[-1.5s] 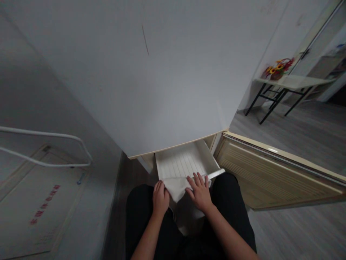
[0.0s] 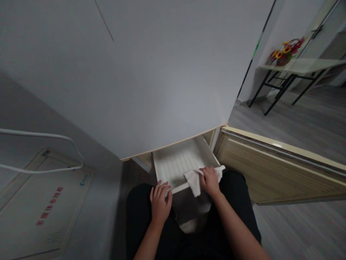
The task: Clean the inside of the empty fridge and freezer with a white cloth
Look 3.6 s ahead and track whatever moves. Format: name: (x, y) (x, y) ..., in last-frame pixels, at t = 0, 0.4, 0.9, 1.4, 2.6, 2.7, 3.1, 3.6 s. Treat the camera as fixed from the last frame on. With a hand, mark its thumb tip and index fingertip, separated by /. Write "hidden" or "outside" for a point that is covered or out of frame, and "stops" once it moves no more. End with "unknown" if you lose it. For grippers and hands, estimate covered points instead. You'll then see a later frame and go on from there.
white cloth: (199, 178) (210, 168) (201, 181) (191, 193) (205, 178) (206, 177) (206, 165) (207, 161)
white plastic freezer drawer: (184, 163) (184, 163) (184, 163) (184, 163) (187, 163) (186, 160) (184, 154) (184, 154)
left hand: (170, 190)/(172, 186) (192, 201)/(189, 183) (188, 202)/(189, 183) (191, 204)/(188, 184) (191, 199)/(188, 182) (191, 194)/(187, 177) (183, 179)/(183, 165) (192, 185)/(187, 168)
right hand: (201, 173)/(198, 170) (215, 172)/(225, 168) unknown

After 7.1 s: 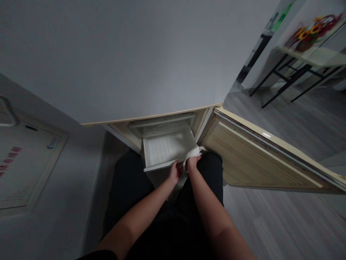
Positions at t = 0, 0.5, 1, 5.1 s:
left hand: (178, 161)/(181, 161) (168, 159)/(171, 161) (171, 165)/(174, 167) (172, 176)/(171, 165)

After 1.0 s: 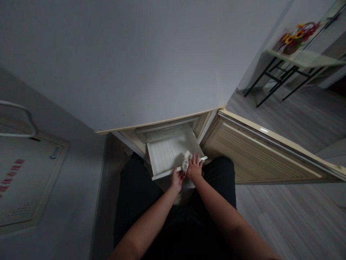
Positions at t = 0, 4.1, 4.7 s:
white cloth: (187, 162) (183, 160) (168, 163)
left hand: (177, 168)/(180, 169) (180, 178)/(178, 168) (179, 177)/(175, 172)
right hand: (188, 166)/(189, 159) (183, 152)/(185, 152) (169, 160)/(170, 162)

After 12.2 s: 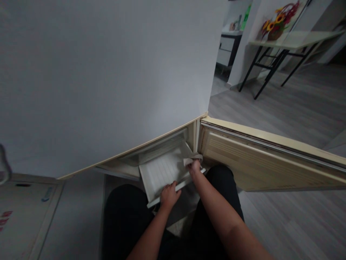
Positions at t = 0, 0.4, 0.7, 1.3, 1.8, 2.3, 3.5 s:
white cloth: (193, 160) (211, 156) (192, 164) (190, 163) (190, 162) (190, 162) (185, 160)
white plastic freezer drawer: (168, 173) (162, 180) (158, 180) (156, 180) (151, 184) (152, 184) (158, 185)
left hand: (178, 190)/(176, 185) (179, 190)/(177, 186) (178, 190)/(177, 185) (178, 190)/(177, 185) (181, 191)/(181, 183) (181, 196)/(180, 192) (176, 191)/(177, 190)
right hand: (194, 155)/(191, 155) (210, 159)/(207, 155) (191, 167)/(193, 165) (190, 165)/(191, 162) (190, 164)/(192, 163) (189, 164)/(191, 163) (185, 164)/(184, 161)

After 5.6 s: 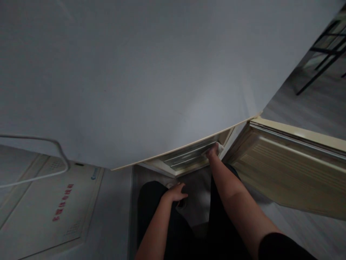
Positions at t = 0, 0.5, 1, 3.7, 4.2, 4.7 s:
white cloth: hidden (180, 164) (185, 157) (206, 176) (221, 170) (216, 163)
left hand: (186, 190)/(184, 184) (192, 190)/(192, 184) (196, 186)/(194, 182) (205, 177)/(208, 175) (226, 181)/(230, 178) (218, 169)/(217, 163)

